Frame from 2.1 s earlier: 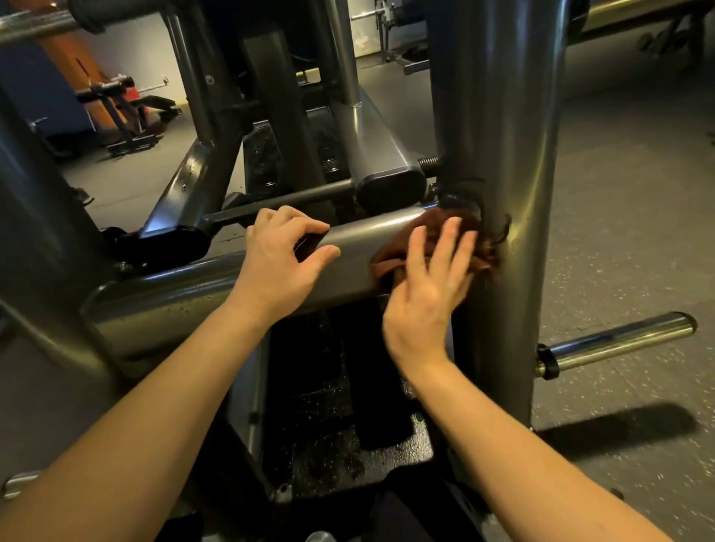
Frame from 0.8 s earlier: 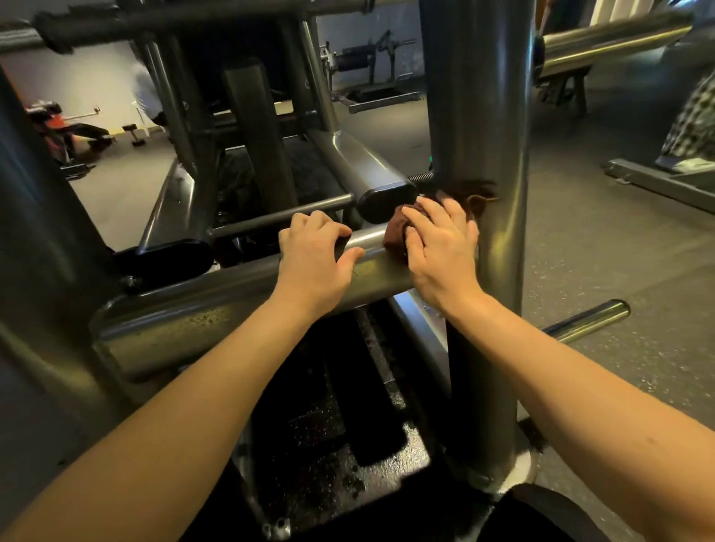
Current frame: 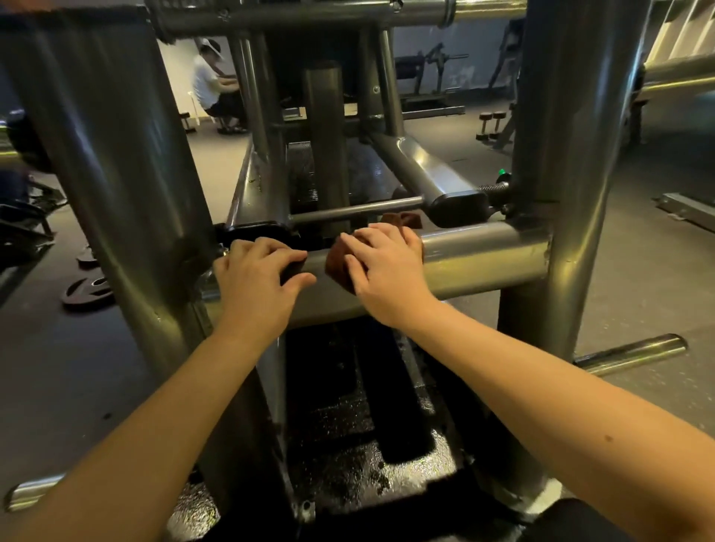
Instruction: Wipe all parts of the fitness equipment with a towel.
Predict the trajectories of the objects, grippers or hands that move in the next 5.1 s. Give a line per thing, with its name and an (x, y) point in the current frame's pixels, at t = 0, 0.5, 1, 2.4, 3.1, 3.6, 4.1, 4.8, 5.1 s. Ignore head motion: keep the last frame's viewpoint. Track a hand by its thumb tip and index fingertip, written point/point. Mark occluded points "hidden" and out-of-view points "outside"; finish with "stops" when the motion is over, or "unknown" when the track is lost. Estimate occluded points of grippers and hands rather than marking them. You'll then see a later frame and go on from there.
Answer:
dark red-brown towel: (363, 250) (425, 245) (500, 252) (354, 260) (240, 280) (342, 271) (356, 290) (455, 278) (385, 292)
left hand: (310, 272)/(302, 250) (297, 278)/(282, 255) (354, 273)/(344, 248) (291, 284)/(283, 258) (185, 300)/(146, 272) (192, 299)/(148, 273) (217, 307)/(188, 275) (262, 308)/(239, 271) (262, 308)/(238, 272)
right hand: (353, 256)/(348, 239) (407, 258)/(406, 232) (490, 267)/(504, 234) (339, 276)/(337, 244) (223, 293)/(218, 258) (327, 294)/(322, 258) (346, 321)/(328, 293) (430, 296)/(454, 258) (378, 317)/(388, 272)

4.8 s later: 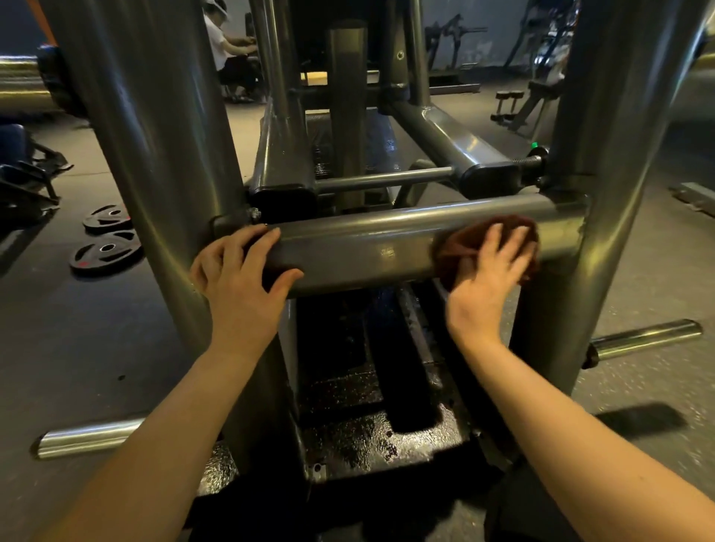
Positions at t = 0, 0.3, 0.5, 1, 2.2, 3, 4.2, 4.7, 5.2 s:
dark red-brown towel: (487, 249) (415, 260) (415, 276) (418, 392) (518, 269) (518, 219) (316, 224) (268, 266) (291, 258)
left hand: (293, 270)/(271, 232) (293, 270)/(271, 232) (297, 274)/(276, 234) (391, 387)/(392, 338) (405, 269)/(395, 236) (350, 249)/(329, 214) (223, 270)/(184, 234) (208, 272)/(184, 231) (206, 256)/(180, 217)
right hand: (461, 267)/(487, 229) (407, 285)/(420, 240) (422, 292)/(405, 269) (437, 354)/(414, 351) (535, 257)/(540, 236) (477, 243)/(489, 196) (255, 243)/(252, 219) (274, 304)/(256, 296) (279, 248)/(275, 224)

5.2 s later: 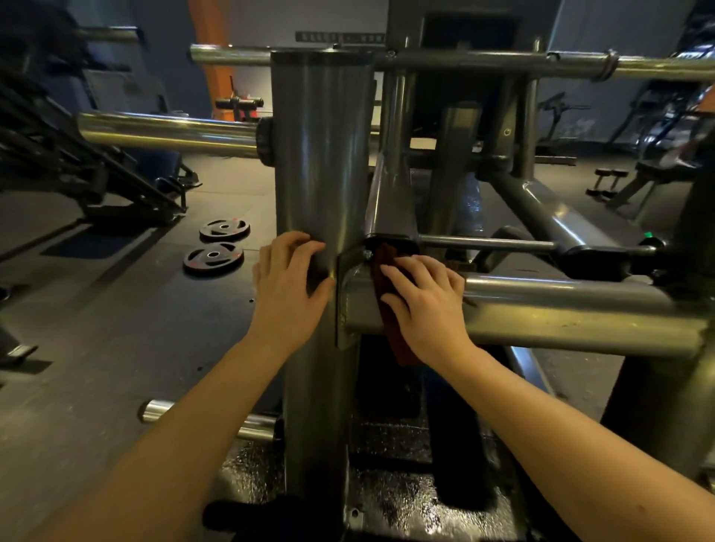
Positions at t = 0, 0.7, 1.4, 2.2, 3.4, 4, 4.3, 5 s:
dark red-brown towel: (395, 300) (406, 307) (355, 165) (336, 110) (334, 116) (350, 134) (350, 229) (340, 237)
left hand: (329, 283)/(319, 248) (331, 266)/(319, 229) (313, 214)/(284, 161) (314, 213)/(282, 156) (316, 212)/(285, 159) (311, 221)/(280, 161) (312, 220)/(281, 161) (306, 224)/(280, 164)
right hand: (388, 289)/(387, 267) (393, 281)/(381, 267) (347, 188)/(360, 144) (313, 54)/(294, 26) (332, 107)/(331, 57) (355, 111)/(370, 65) (358, 204)/(370, 168) (339, 236)/(350, 188)

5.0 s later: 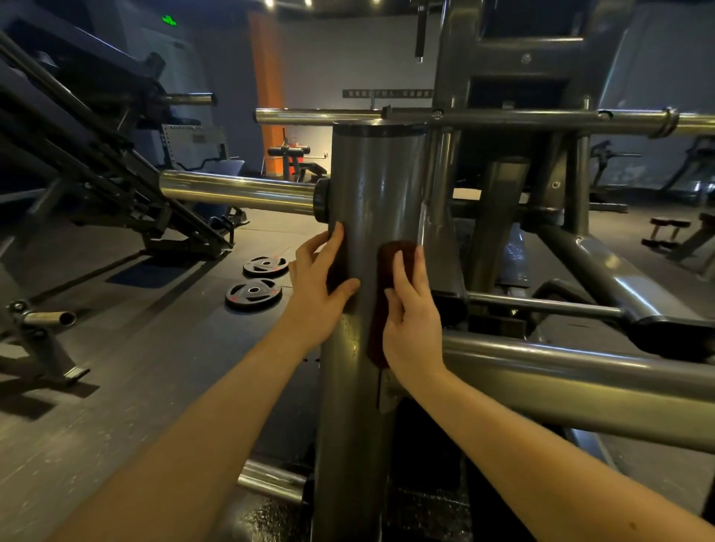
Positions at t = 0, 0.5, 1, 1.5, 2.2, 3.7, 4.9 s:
dark red-brown towel: (390, 296) (389, 290) (400, 300) (331, 161) (373, 208) (335, 316) (349, 293)
left hand: (355, 281)/(336, 224) (356, 282)/(338, 222) (402, 268)/(389, 258) (341, 151)/(323, 144) (389, 208)/(382, 182) (334, 299)/(338, 288) (369, 296)/(358, 278)
right hand: (389, 295)/(403, 249) (391, 280)/(399, 235) (415, 263)/(406, 232) (420, 238)/(420, 203) (424, 260)/(415, 219) (397, 315)/(406, 259) (424, 331)/(410, 292)

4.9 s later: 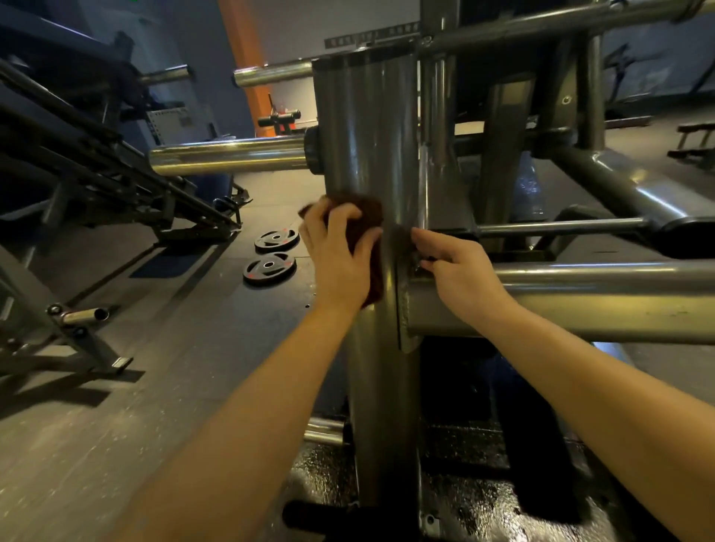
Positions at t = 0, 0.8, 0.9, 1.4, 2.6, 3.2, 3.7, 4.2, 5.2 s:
dark red-brown towel: (355, 240) (377, 341) (378, 340) (358, 324) (358, 442) (369, 499) (376, 520) (413, 474) (425, 434)
left hand: (375, 241)/(362, 223) (390, 352)/(391, 334) (392, 351)/(390, 333) (370, 323)/(350, 303) (376, 450)/(361, 439) (385, 502)/(363, 482) (397, 530)/(369, 516) (397, 468)/(408, 455) (373, 412)/(347, 386)
right hand: (436, 267)/(417, 230) (448, 282)/(430, 247) (448, 297)/(427, 260) (438, 365)/(425, 336) (420, 443)/(417, 395) (418, 464)/(418, 417) (423, 477)/(417, 435) (415, 470)/(417, 462) (419, 442)/(428, 420)

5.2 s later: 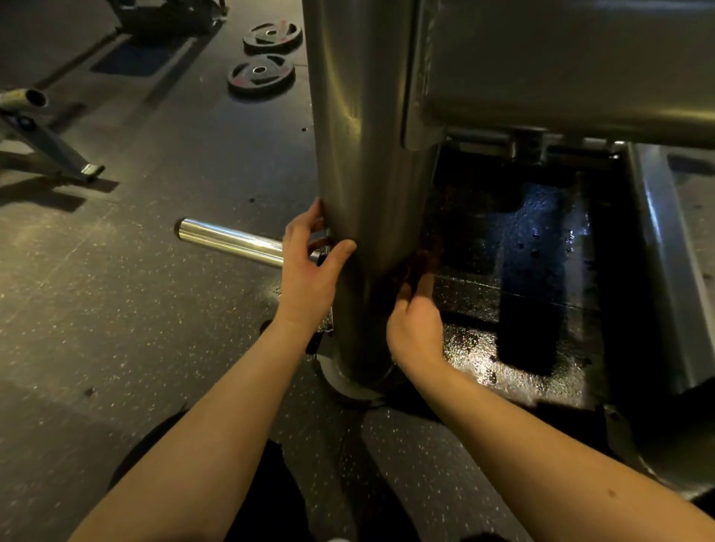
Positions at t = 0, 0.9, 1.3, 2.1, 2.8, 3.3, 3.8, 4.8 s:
dark red-brown towel: (416, 277) (392, 266) (382, 304) (388, 256) (382, 328) (378, 200) (432, 128) outside
left hand: (351, 240)/(321, 205) (345, 252)/(323, 220) (348, 266)/(324, 229) (347, 266)/(324, 231) (349, 263)/(324, 230) (330, 183)/(312, 151) (345, 7)/outside outside
right hand: (406, 284)/(424, 262) (369, 270)/(392, 259) (363, 312)/(380, 298) (358, 260)/(389, 235) (355, 327)/(366, 332) (347, 196)/(379, 215) (438, 74)/(437, 112) outside

